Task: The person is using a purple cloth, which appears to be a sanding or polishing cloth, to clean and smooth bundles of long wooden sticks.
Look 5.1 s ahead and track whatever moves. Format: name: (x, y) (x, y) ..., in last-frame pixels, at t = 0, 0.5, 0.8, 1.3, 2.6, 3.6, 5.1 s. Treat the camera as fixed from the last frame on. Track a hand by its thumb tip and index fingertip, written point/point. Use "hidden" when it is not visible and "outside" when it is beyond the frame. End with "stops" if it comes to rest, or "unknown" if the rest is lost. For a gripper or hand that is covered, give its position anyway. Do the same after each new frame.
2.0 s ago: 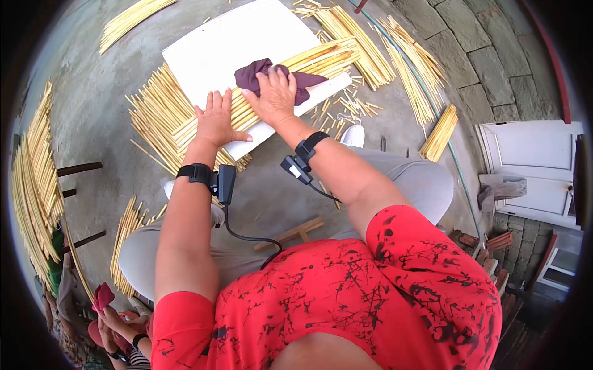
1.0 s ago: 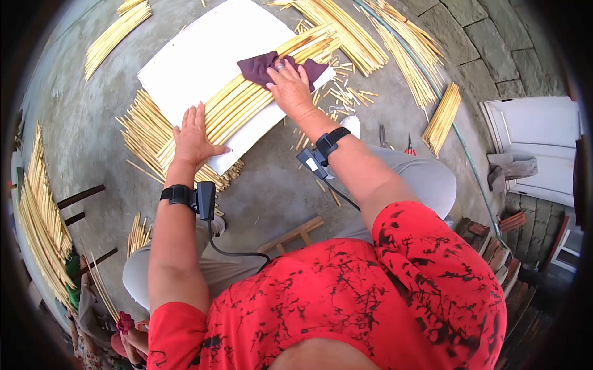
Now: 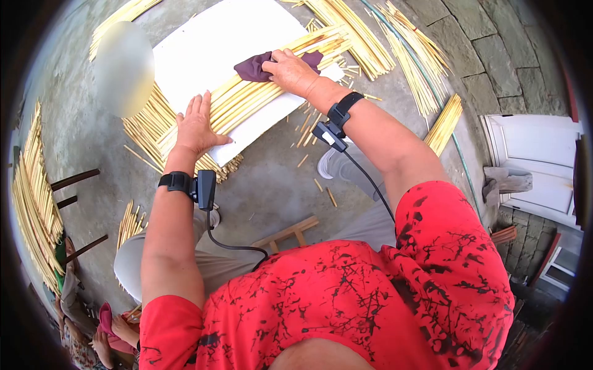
purple cloth: (269, 66) (257, 74) (292, 51) (234, 105) (211, 114) (191, 132) (198, 125)
bundle of long wooden sticks: (250, 92) (253, 92) (253, 91) (260, 84) (244, 90) (238, 96) (231, 101)
left hand: (226, 140)/(207, 90) (226, 140)/(206, 90) (226, 139)/(206, 90) (227, 142)/(210, 90) (170, 132)/(170, 137) (170, 134)/(171, 144) (171, 135)/(176, 145)
right hand: (273, 72)/(268, 69) (257, 84)/(253, 80) (292, 60)/(290, 52) (239, 119)/(236, 105) (215, 128)/(217, 117) (205, 134)/(200, 127) (205, 131)/(199, 121)

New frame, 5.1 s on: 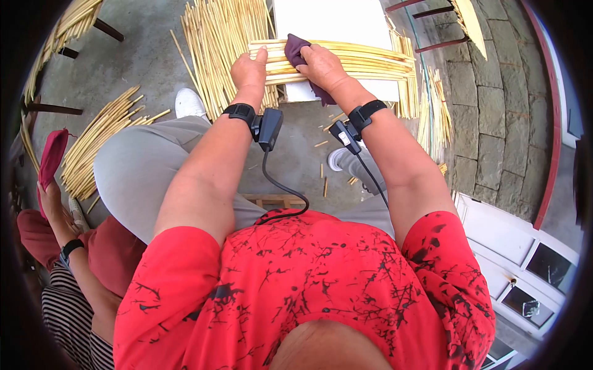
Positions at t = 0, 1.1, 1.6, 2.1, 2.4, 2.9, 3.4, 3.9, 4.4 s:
purple cloth: (300, 55) (385, 73) (300, 104) (420, 121) (440, 116) (420, 112) (425, 109) (363, 60) (367, 59)
bundle of long wooden sticks: (335, 61) hidden (338, 58) (353, 63) (357, 56) (348, 62) (352, 66) (340, 68) (341, 73)
right hand: (302, 65)/(304, 54) (379, 72)/(388, 70) (304, 78)/(294, 76) (435, 107)/(419, 95) (463, 111)/(455, 97) (445, 107)/(439, 96) (451, 104)/(445, 92) (361, 55)/(366, 49) (362, 65)/(367, 63)

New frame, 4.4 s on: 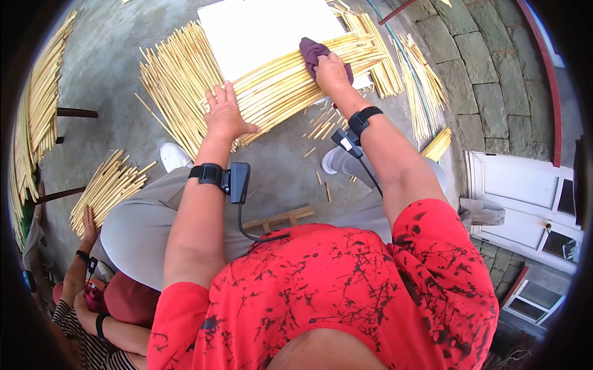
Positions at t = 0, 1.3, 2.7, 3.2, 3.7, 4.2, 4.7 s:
purple cloth: (317, 56) (455, 236) hidden (250, 84) (364, 60) (263, 90) (251, 96)
bundle of long wooden sticks: (292, 83) (304, 78) hidden (308, 70) (305, 73) (306, 71) (298, 71)
right hand: (315, 65)/(319, 60) (466, 228)/(461, 221) unknown

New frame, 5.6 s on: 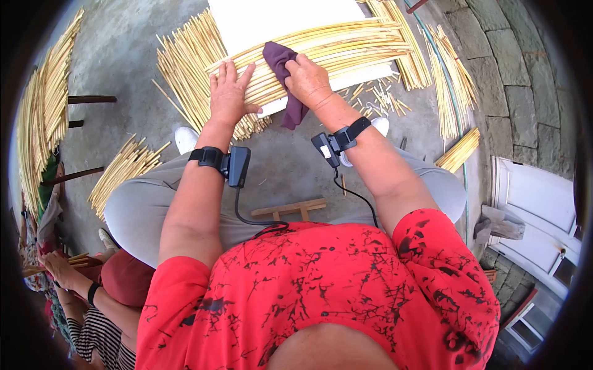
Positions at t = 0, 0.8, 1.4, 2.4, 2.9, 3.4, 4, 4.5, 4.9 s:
purple cloth: (283, 74) (301, 59) (331, 52) (307, 94) (310, 100) (312, 120) (335, 133) (312, 99) (311, 37)
bundle of long wooden sticks: (310, 57) (301, 62) (304, 59) (323, 61) (355, 106) (355, 106) (355, 106) (355, 106) (343, 53)
left hand: (255, 108)/(252, 61) (256, 108)/(253, 60) (257, 107)/(253, 61) (257, 87)/(243, 54) (307, 106)/(284, 92) (265, 65)/(263, 75) (335, 137)/(334, 106) (297, 97)/(292, 87) (254, 110)/(250, 69)
right hand: (289, 73)/(291, 69) (314, 66)/(311, 65) (344, 59)/(340, 56) (329, 72)/(314, 60) (325, 77)/(310, 67) (356, 96)/(338, 89) (352, 91)/(330, 91) (318, 106)/(318, 84) (306, 51)/(315, 37)

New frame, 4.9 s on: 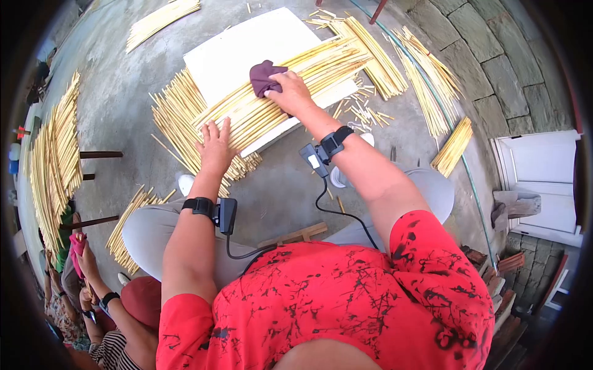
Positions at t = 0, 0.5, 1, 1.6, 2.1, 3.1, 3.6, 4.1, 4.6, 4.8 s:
purple cloth: (269, 78) (324, 44) (227, 104) (339, 49) (292, 60) (241, 110) (332, 51) (333, 60) (272, 96) (327, 64)
bundle of long wooden sticks: (283, 88) (281, 77) (297, 76) (281, 88) (278, 91) (299, 75) (289, 81) (292, 80) (295, 79) (284, 86)
left hand: (237, 151)/(227, 117) (231, 148)/(225, 116) (229, 146)/(223, 119) (224, 130)/(217, 121) (217, 121)/(213, 121) (246, 152)/(220, 108) (241, 152)/(223, 107) unknown
right hand: (266, 92)/(273, 76) (319, 51)/(319, 46) (232, 109)/(233, 105) (344, 48)/(347, 46) (294, 71)/(297, 64) (252, 116)/(250, 114) (330, 63)/(330, 58) (333, 72)/(333, 65) (287, 105)/(284, 99) (329, 76)/(328, 69)

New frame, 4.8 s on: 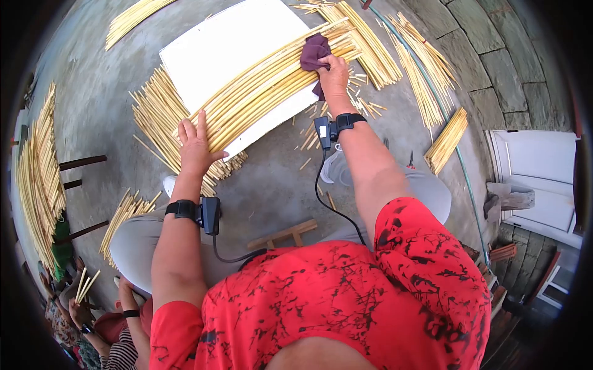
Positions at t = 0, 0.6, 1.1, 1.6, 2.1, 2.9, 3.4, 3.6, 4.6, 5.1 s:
purple cloth: (315, 55) (245, 88) (370, 55) (395, 81) (385, 81) (284, 48) (264, 50) (258, 58) (225, 78) (220, 86)
bundle of long wooden sticks: (264, 89) (263, 85) (263, 89) (262, 85) (265, 84) (257, 106) (254, 104) (256, 104) (267, 95) (270, 96)
left hand: (222, 155)/(201, 108) (222, 155)/(201, 109) (208, 130)/(195, 111) (186, 116)/(171, 112) (198, 119)/(183, 110) (241, 160)/(204, 114) (238, 154)/(202, 114) stops
right hand: (317, 68)/(317, 61) (255, 90)/(253, 87) (372, 37)/(367, 36) (405, 65)/(394, 58) (394, 66)/(386, 58) (279, 41)/(283, 32) (258, 63)/(258, 58) (267, 60)/(267, 55) (233, 79)/(230, 77) (229, 93)/(224, 83)

